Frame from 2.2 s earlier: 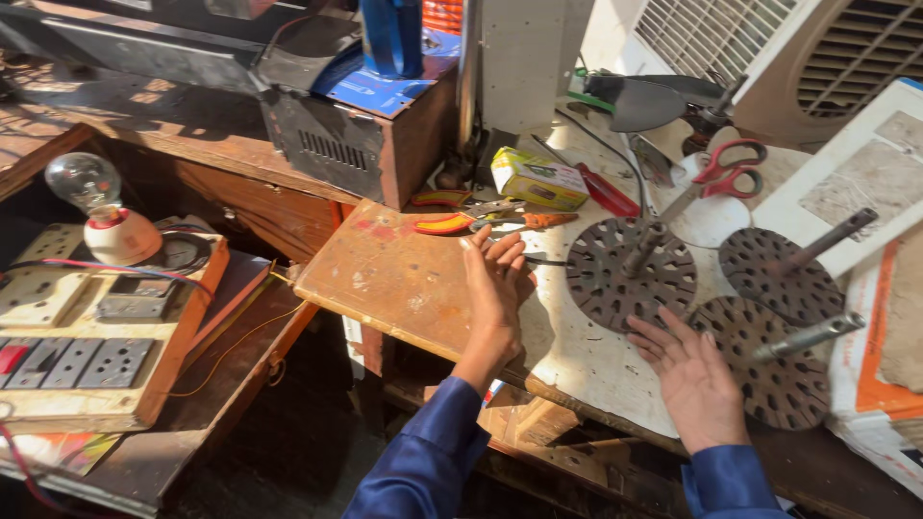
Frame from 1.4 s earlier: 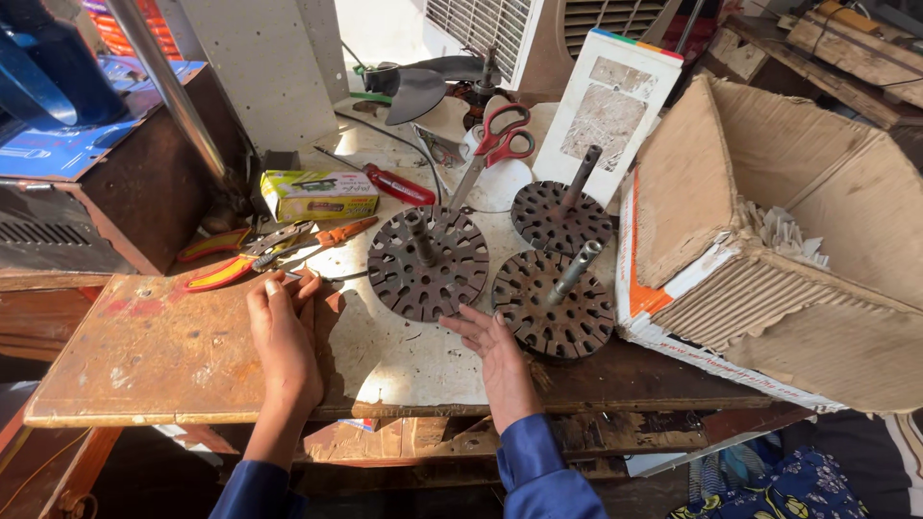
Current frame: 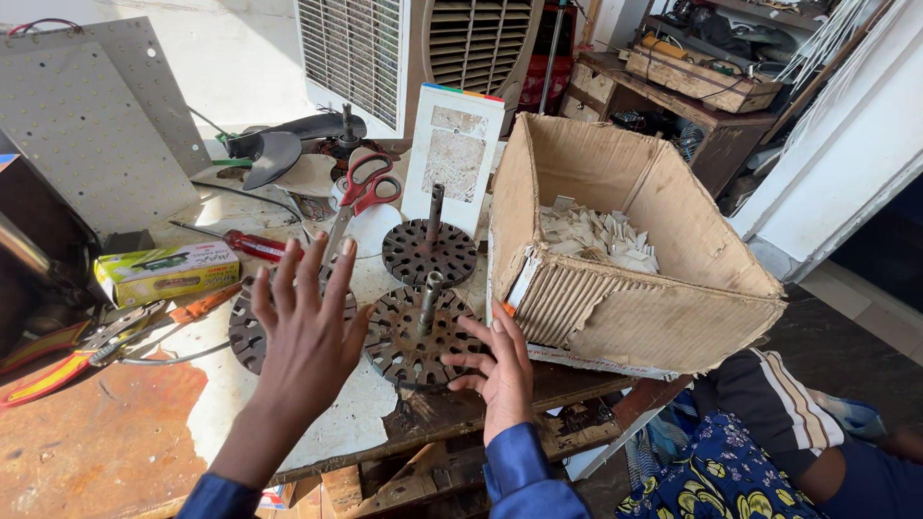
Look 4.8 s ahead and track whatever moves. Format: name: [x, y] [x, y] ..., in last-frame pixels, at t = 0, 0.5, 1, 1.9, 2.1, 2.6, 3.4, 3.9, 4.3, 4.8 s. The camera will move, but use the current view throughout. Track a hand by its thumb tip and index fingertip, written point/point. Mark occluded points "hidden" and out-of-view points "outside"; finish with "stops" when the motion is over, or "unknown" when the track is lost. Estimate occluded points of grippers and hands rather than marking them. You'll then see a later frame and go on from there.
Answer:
slotted metal stator disc with shaft: [257, 329] [257, 329] [257, 329] [281, 315] [277, 324] [255, 312] [268, 319] [278, 300] [265, 296] [291, 298]
left hand: [369, 310]/[342, 246] [334, 372]/[305, 312] [351, 391]/[331, 312] [323, 389]/[356, 330] [312, 393]/[344, 336] [250, 326]/[259, 253] [267, 293]/[293, 239] [292, 305]/[263, 252] [290, 336]/[262, 288] [180, 340]/[139, 306]
right hand: [500, 326]/[489, 304] [443, 363]/[460, 328] [399, 345]/[389, 336] [350, 363]/[374, 324] [335, 365]/[378, 318] [325, 370]/[393, 316] [333, 346]/[338, 339] [352, 338]/[349, 318] [359, 330]/[355, 308] [363, 334]/[357, 316]

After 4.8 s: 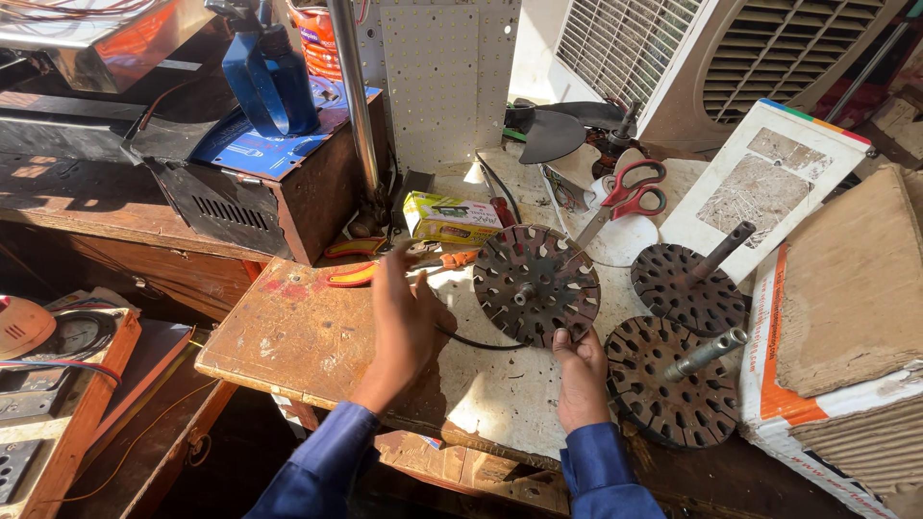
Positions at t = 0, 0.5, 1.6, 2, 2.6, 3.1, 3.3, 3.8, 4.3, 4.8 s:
orange-handled tool with dark shaft: [444, 261] [444, 261] [460, 289] [468, 261] [511, 262] [535, 263] [539, 261] [530, 260] [512, 267] [500, 249]
left hand: [425, 281]/[409, 241] [400, 281]/[412, 248] [467, 306]/[457, 264] [460, 285]/[464, 251] [492, 284]/[517, 248] [486, 300]/[523, 246] [483, 303]/[522, 250] [493, 310]/[514, 253] [479, 294]/[507, 249] [452, 294]/[489, 242]
right hand: [556, 335]/[557, 316] [558, 334]/[559, 316] [554, 330]/[555, 315] [553, 325]/[557, 309] [567, 286]/[609, 256] [559, 288]/[579, 258] [559, 285]/[578, 255] [561, 290]/[579, 253] [569, 286]/[579, 247] [569, 285]/[575, 244]

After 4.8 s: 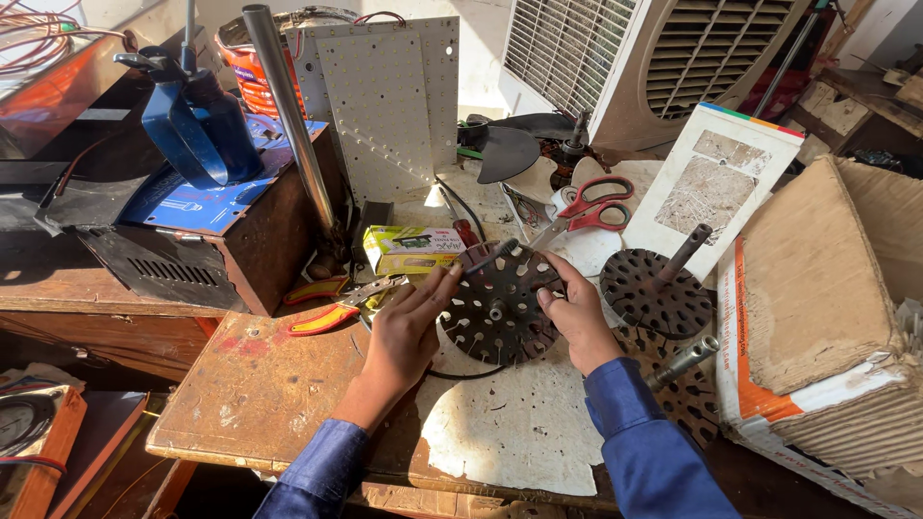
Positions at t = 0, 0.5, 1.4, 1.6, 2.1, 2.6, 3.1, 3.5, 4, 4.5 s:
orange-handled tool with dark shaft: [466, 272] [480, 280] [465, 287] [468, 300] [444, 290] [434, 327] [429, 327] [424, 318] [433, 302] [421, 279]
left hand: [422, 322]/[454, 266] [421, 322]/[460, 268] [438, 318]/[457, 283] [443, 320]/[466, 291] [417, 336]/[430, 294] [415, 366]/[434, 321] [416, 358]/[417, 333] [408, 345]/[419, 329] [418, 329]/[422, 307] [420, 321]/[414, 289]
right hand: [539, 297]/[541, 255] [537, 302]/[540, 248] [550, 305]/[551, 255] [548, 303]/[558, 245] [532, 314]/[543, 243] [541, 310]/[549, 242] [539, 304]/[554, 244] [541, 309]/[550, 248] [540, 311]/[543, 252] [541, 310]/[539, 258]

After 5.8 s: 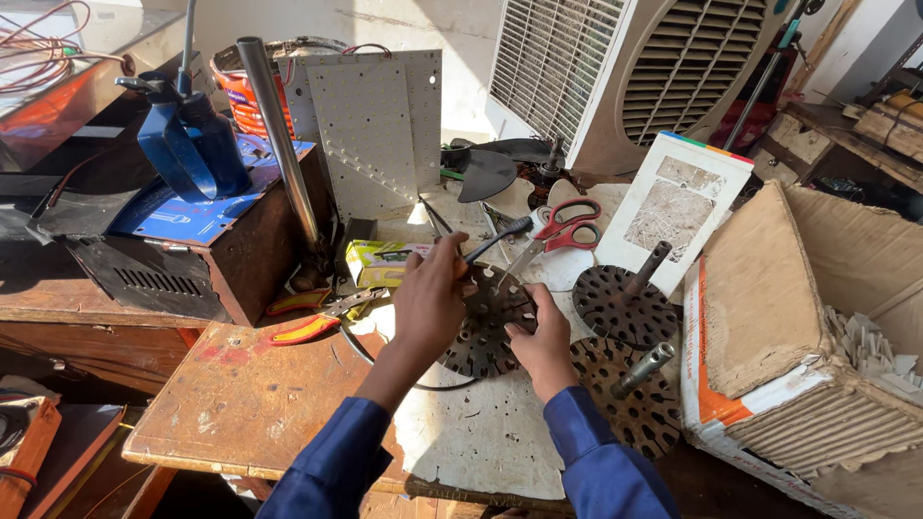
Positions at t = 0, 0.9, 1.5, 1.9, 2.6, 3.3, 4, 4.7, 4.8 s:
slotted metal stator disc with shaft: [483, 321] [460, 328] [470, 328] [472, 328] [455, 330] [458, 326] [456, 323] [435, 331] [438, 330]
orange-handled tool with dark shaft: [469, 261] [429, 307] [440, 305] [480, 311] [426, 300] [402, 295] [347, 361] stops
left hand: [461, 284]/[462, 239] [415, 308]/[428, 264] [436, 314]/[421, 293] [427, 322]/[456, 267] [388, 354]/[421, 289] [380, 345]/[392, 285] [394, 327]/[377, 261] [414, 341]/[434, 304] [420, 350]/[439, 303]
right hand: [508, 327]/[518, 291] [457, 328]/[469, 306] [470, 330]/[475, 309] [475, 329]/[478, 306] [458, 338]/[461, 308] [467, 331]/[468, 302] [465, 328]/[467, 298] [442, 341]/[435, 305] [457, 347]/[439, 312]

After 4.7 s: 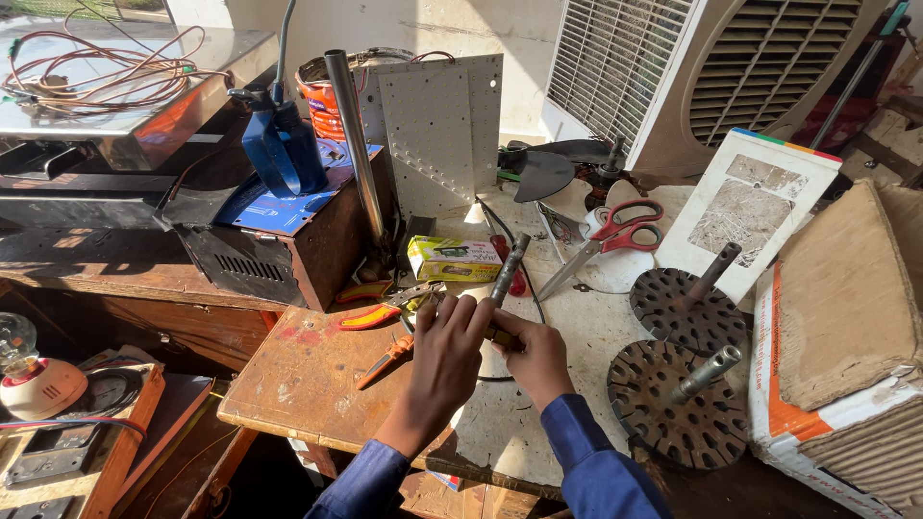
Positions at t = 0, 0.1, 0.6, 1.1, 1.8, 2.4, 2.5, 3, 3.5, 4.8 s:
slotted metal stator disc with shaft: [487, 329] [490, 328] [494, 332] [494, 334] [504, 319] [503, 314] stops
orange-handled tool with dark shaft: [405, 343] [405, 343] [405, 343] [405, 343] [394, 328] [387, 319] [402, 319] [443, 331] [454, 351] [420, 334]
left hand: [467, 337]/[489, 301] [473, 346]/[493, 300] [465, 363]/[484, 304] [465, 334]/[429, 310] [454, 328]/[442, 275] [366, 357]/[361, 335] [379, 366]/[373, 331] [434, 338]/[418, 334] [441, 350]/[424, 346] [424, 360]/[396, 359]
right hand: [494, 340]/[488, 304] [509, 347]/[492, 311] [528, 365]/[521, 317] [548, 274]/[550, 259] [529, 300]/[517, 288] [524, 284]/[514, 289] [525, 280]/[515, 285] [536, 274]/[524, 274] [524, 270]/[514, 269] [543, 338]/[525, 276]

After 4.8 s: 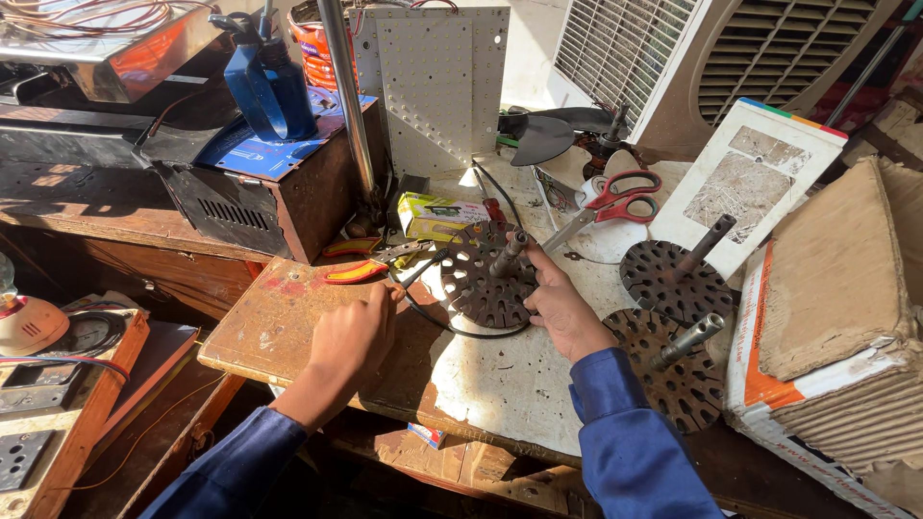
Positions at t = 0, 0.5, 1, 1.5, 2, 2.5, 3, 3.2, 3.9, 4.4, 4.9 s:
orange-handled tool with dark shaft: [402, 287] [405, 272] [423, 278] [437, 293] [435, 304] [455, 257] [455, 263] [452, 267] [436, 288] [429, 295] [435, 304]
left hand: [411, 322]/[383, 320] [409, 310]/[392, 306] [424, 306]/[400, 308] [421, 298]/[400, 302] [413, 309]/[399, 312] [465, 274]/[441, 289] [472, 288]/[453, 314] [474, 298]/[453, 320] [427, 318]/[418, 311] [419, 329]/[407, 326] [417, 329]/[408, 324]
right hand: [530, 307]/[516, 244] [524, 294]/[519, 242] [516, 282]/[521, 243] [520, 289]/[525, 251] [520, 288]/[526, 253] [492, 256]/[503, 260] [512, 243]/[522, 264] [512, 246]/[520, 260] [521, 249]/[526, 244] [498, 249]/[504, 247] [505, 248]/[521, 236]

